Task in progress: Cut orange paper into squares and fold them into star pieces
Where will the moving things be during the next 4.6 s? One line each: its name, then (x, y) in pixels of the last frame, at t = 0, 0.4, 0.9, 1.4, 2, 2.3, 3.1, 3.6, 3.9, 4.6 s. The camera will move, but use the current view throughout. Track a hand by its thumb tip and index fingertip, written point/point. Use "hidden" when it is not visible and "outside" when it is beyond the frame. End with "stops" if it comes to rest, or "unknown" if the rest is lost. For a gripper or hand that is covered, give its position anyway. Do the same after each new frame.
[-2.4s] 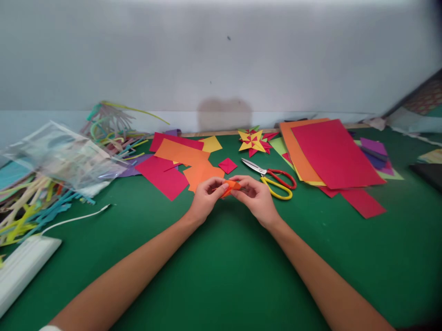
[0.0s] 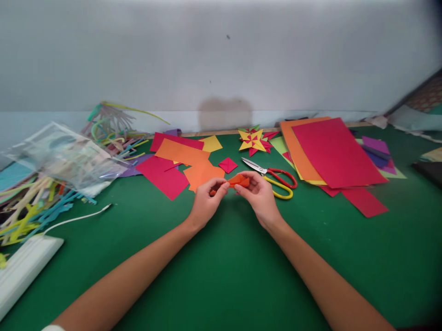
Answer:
left hand: (229, 185)/(229, 186) (229, 184)/(230, 187) (228, 184)/(229, 173) (230, 186)/(228, 185) (226, 182)/(227, 178) (219, 177)/(222, 174) (225, 180)/(224, 178) (231, 188)/(235, 185) (231, 188)/(231, 184) (226, 183)/(226, 180)

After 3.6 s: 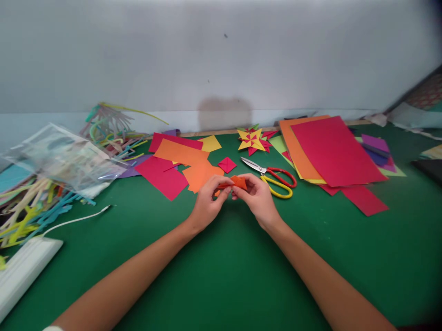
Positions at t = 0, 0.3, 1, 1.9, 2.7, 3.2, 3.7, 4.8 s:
left hand: (230, 188)/(234, 184) (230, 188)/(230, 183) (224, 183)/(225, 180) (226, 183)/(224, 190) (224, 182)/(223, 188) (230, 185)/(228, 187) stops

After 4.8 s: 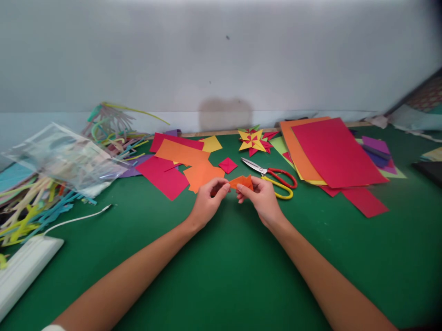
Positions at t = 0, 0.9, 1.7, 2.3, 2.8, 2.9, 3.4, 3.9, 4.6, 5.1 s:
left hand: (230, 186)/(230, 187) (227, 184)/(225, 190) (225, 182)/(224, 188) (215, 176)/(217, 183) (228, 184)/(226, 189) (227, 183)/(225, 187) (218, 177)/(223, 182) (230, 186)/(228, 188) (235, 191)/(230, 196) (231, 186)/(228, 191)

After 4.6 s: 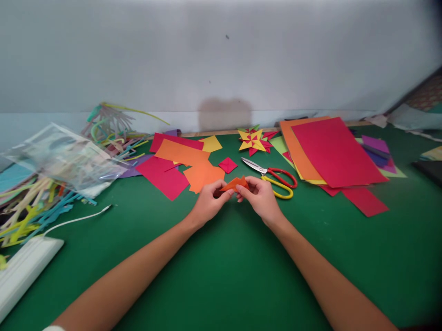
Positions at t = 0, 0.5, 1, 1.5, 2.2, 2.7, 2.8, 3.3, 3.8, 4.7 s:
small folded orange paper piece: (235, 183) (238, 183) (238, 182) (238, 182) (238, 182) (235, 183) (235, 183) (233, 186) (233, 185) (231, 193)

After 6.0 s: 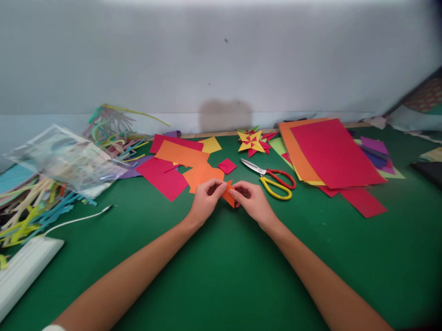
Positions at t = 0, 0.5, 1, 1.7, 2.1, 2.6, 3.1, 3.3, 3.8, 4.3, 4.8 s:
left hand: (228, 185)/(227, 190) (227, 184)/(226, 188) (226, 184)/(227, 188) (224, 183)/(224, 185) (228, 190)/(239, 188) (230, 186)/(227, 187) (229, 185)/(229, 185) (224, 181)/(223, 182) (230, 187)/(229, 181) (229, 187)/(228, 183) (230, 188)/(229, 185)
right hand: (229, 191)/(229, 192) (227, 194)/(228, 198) (223, 197)/(228, 200) (226, 193)/(230, 200) (239, 182)/(240, 177) (229, 194)/(230, 176) (236, 185)/(234, 182) (234, 186)/(234, 176) (237, 184)/(238, 177) (236, 186)/(243, 178) (236, 185)/(245, 179)

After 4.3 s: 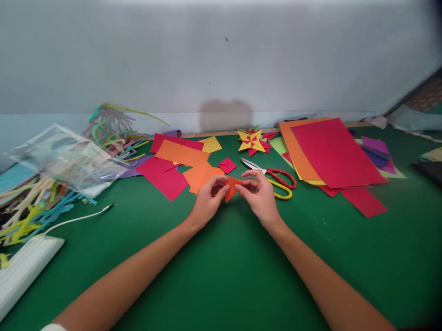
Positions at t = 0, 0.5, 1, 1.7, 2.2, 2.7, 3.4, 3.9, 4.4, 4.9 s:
small folded orange paper piece: (231, 188) (232, 188) (229, 186) (235, 181) stops
right hand: (237, 185)/(243, 178) (237, 184)/(245, 179) (233, 188)/(237, 183) (237, 183)/(242, 183) (236, 184)/(241, 184) (237, 182)/(246, 179) (232, 188)/(235, 184) (235, 184)/(239, 179) (237, 184)/(244, 177) (235, 185)/(241, 182)

